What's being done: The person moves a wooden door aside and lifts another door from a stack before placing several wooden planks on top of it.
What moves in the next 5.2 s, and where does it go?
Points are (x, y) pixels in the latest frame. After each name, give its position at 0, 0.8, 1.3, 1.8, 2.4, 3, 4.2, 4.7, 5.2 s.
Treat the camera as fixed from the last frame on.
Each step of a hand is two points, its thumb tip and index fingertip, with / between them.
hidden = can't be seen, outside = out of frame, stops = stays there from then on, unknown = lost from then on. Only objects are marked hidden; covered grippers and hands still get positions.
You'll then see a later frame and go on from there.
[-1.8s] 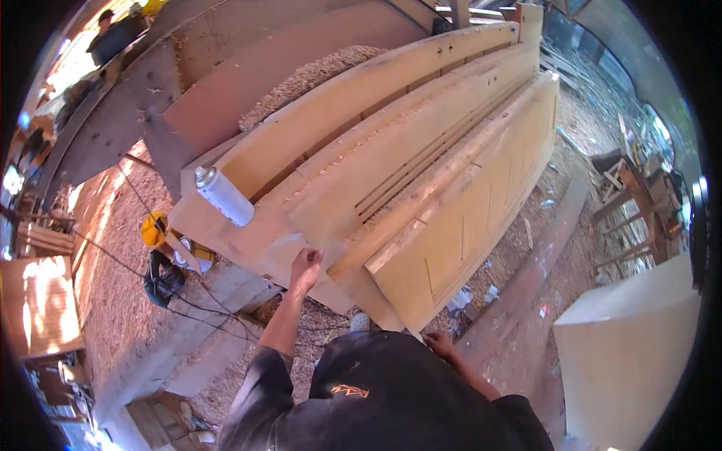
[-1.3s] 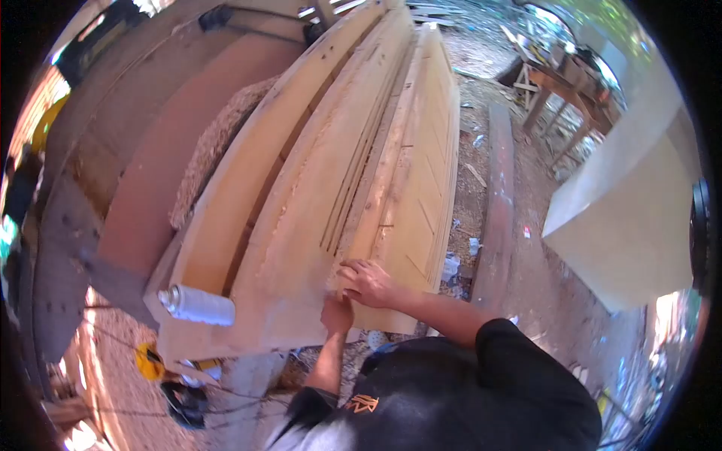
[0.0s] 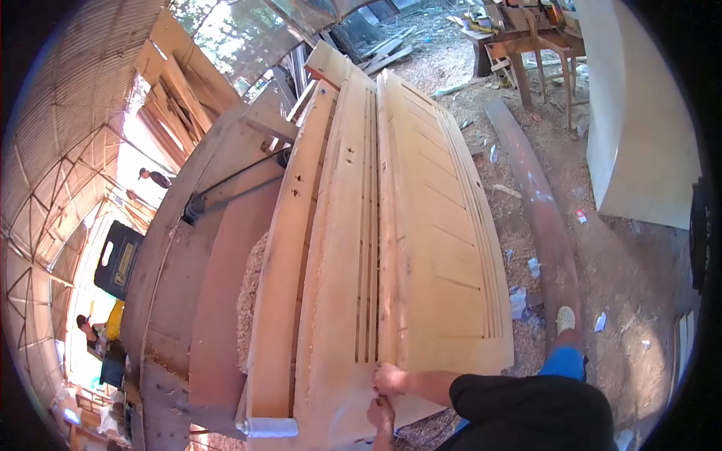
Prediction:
left hand: (382, 392)/(382, 403) (386, 393)/(384, 403) (388, 394)/(386, 404) (389, 396)/(387, 405) (383, 395)/(375, 397) (493, 291)/(482, 288) (477, 184)/(476, 191) (393, 175)/(382, 187) (386, 188)/(375, 196)
right hand: (376, 391)/(383, 385) (379, 391)/(383, 382) (381, 392)/(385, 385) (383, 393)/(386, 385) (435, 385)/(425, 375) (616, 373)/(615, 376) (577, 130)/(578, 136) (515, 127)/(520, 130) (382, 144)/(377, 142)

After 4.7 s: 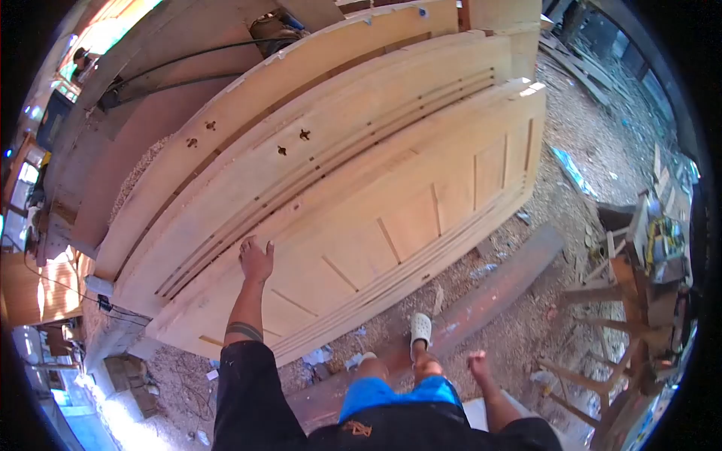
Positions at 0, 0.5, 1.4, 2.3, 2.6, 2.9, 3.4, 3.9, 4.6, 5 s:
pair of paneled wooden doors: (372, 225) (372, 225) (362, 243) (354, 234) (364, 246) (368, 267) (393, 311) (393, 310) (393, 318) (401, 326)
left hand: (270, 242)/(252, 237) (268, 230)/(255, 223) (266, 224)/(254, 226) (268, 228)/(257, 229) (276, 253)/(264, 255) (291, 284)/(277, 286) (320, 322)/(290, 312) (323, 329)/(293, 320) (318, 339)/(299, 332) (321, 341)/(301, 334)
right hand: (466, 351)/(466, 356) (340, 176)/(344, 163) (341, 182)/(355, 179) (340, 176)/(349, 170) (358, 198)/(364, 191) (376, 230)/(383, 214) (388, 270)/(394, 244) (397, 271)/(400, 255) (407, 281)/(407, 268) (386, 264)/(385, 247)

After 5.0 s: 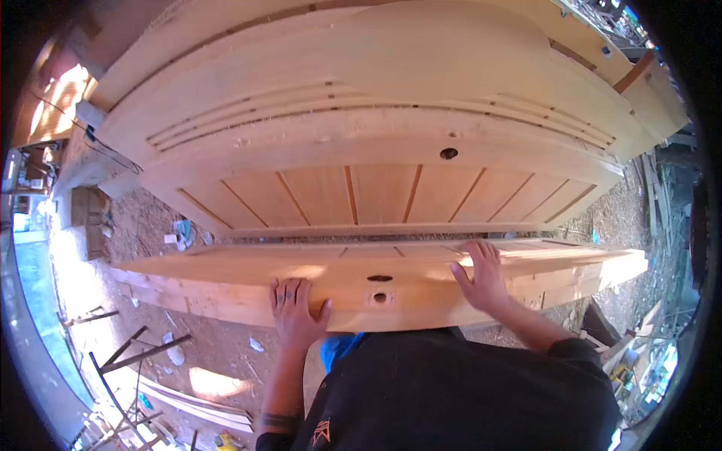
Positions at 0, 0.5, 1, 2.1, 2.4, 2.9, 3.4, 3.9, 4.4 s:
pair of paneled wooden doors: (384, 291) (387, 286) (371, 283) (346, 282) (326, 296) (325, 310) (331, 316) (350, 315) (355, 307)
pair of paneled wooden doors: (384, 180) (385, 178) (366, 178) (353, 177) (339, 183) (326, 194) (348, 215) (367, 246) (364, 236)
right hand: (454, 264)/(462, 244) (410, 123)/(420, 107) (407, 115)/(419, 107) (411, 111)/(422, 107) (410, 110)/(421, 111) (419, 149)/(432, 155) (418, 185)/(431, 188) (408, 227)/(414, 219) (405, 226)/(410, 219)

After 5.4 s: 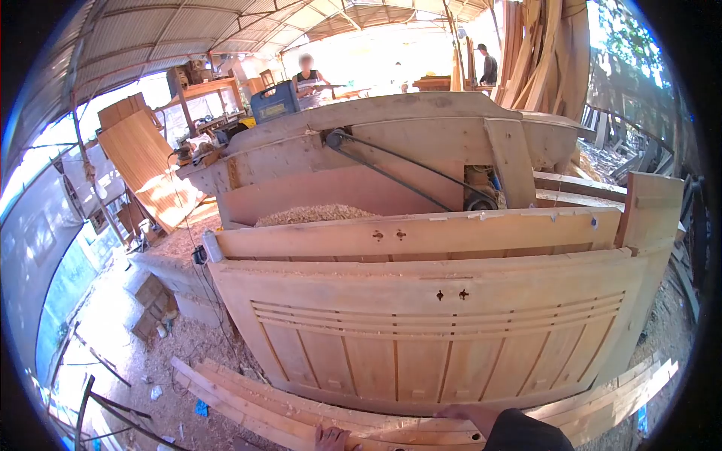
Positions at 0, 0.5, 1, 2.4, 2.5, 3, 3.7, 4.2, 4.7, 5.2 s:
pair of paneled wooden doors: (389, 445) (293, 429) hidden outside outside outside outside (405, 450) (385, 446) (373, 449)

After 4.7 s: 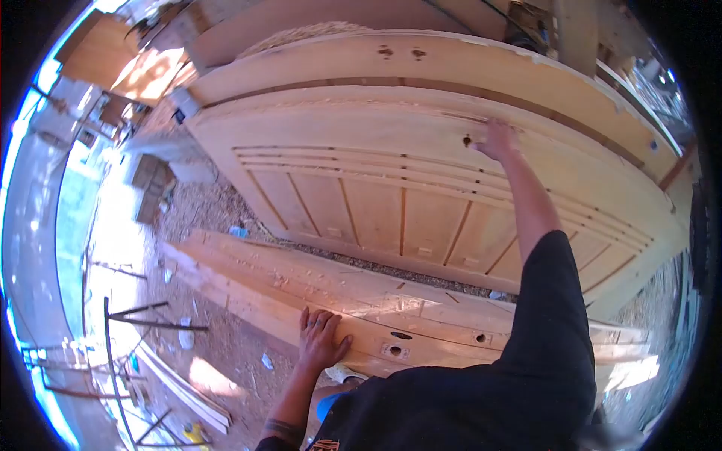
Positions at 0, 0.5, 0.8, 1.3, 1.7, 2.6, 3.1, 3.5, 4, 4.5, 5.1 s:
pair of paneled wooden doors: (378, 344) (364, 347) (350, 351) (308, 337) (301, 340) (342, 362) (346, 364) (351, 363) (356, 365) (356, 369) (348, 367)
left hand: (350, 337)/(338, 318) (348, 337)/(336, 318) (346, 338)/(334, 320) (346, 339)/(334, 322) (343, 346)/(331, 330) (342, 361)/(328, 338) (349, 368)/(330, 338) (350, 367)/(332, 338) (348, 366)/(331, 343) (346, 367)/(331, 346) (341, 371)/(328, 348)
right hand: (474, 147)/(490, 119) (472, 143)/(489, 115) (473, 138)/(490, 115) (481, 132)/(490, 118) (478, 142)/(489, 126) (473, 158)/(494, 140) stops

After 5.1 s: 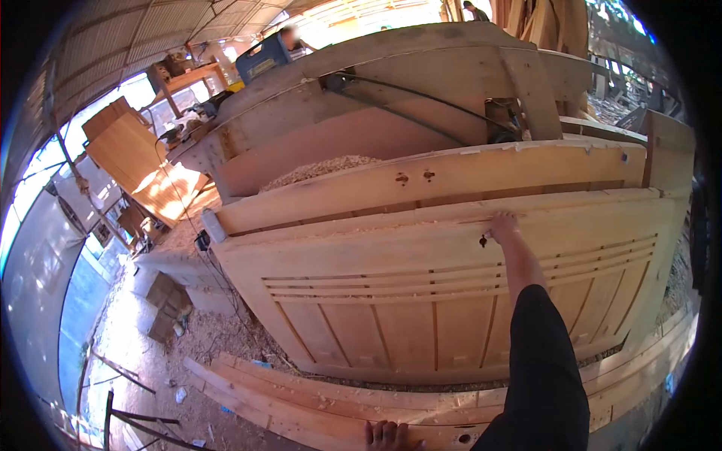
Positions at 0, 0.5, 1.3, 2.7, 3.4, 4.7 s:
pair of paneled wooden doors: (429, 437) (431, 436) (433, 440) (436, 402) (442, 395) (464, 399)
wooden door with two ornate lock holes: (451, 295) (455, 295) (449, 303) (432, 318) (432, 339) (475, 358)
left hand: (422, 444)/(404, 425) (420, 441)/(406, 418) (422, 435)/(405, 409) (432, 395)/(409, 368) (432, 399)/(409, 372) (431, 395)/(412, 378)
right hand: (486, 236)/(498, 214) (484, 235)/(497, 219) (489, 244)/(499, 221) (512, 289)/(526, 272) (521, 317)/(529, 300) (530, 334)/(531, 326)

